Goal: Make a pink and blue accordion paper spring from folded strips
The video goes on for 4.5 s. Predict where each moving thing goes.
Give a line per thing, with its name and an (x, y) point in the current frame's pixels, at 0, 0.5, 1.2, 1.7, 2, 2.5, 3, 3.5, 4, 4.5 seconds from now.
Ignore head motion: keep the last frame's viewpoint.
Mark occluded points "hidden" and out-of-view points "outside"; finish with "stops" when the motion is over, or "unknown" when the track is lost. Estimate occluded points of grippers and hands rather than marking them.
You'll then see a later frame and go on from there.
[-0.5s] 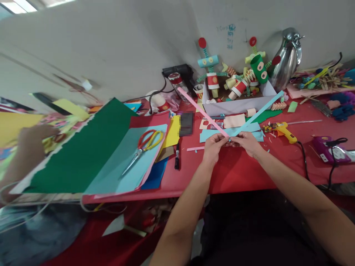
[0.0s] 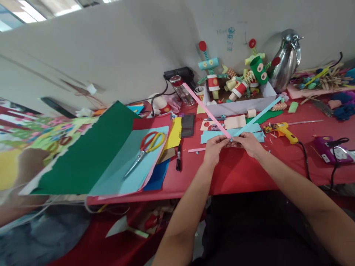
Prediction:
light blue paper strip: (257, 117) (253, 114) (247, 110) (240, 106) (230, 102) (212, 110) (206, 107) (194, 114) (193, 117) (181, 134)
pink paper strip: (207, 111) (197, 107) (271, 155) (283, 161) (282, 145) (261, 117) (261, 115) (255, 107) (247, 107) (244, 105)

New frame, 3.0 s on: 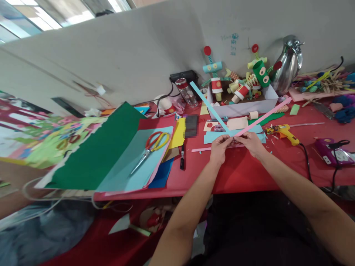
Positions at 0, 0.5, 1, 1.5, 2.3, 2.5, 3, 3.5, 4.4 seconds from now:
light blue paper strip: (210, 109) (199, 115) (198, 118) (186, 134) (264, 170) (261, 163) (271, 159) (267, 117) (267, 118)
pink paper strip: (263, 117) (258, 109) (250, 109) (246, 107) (249, 105) (247, 108) (243, 105) (223, 105) (212, 111)

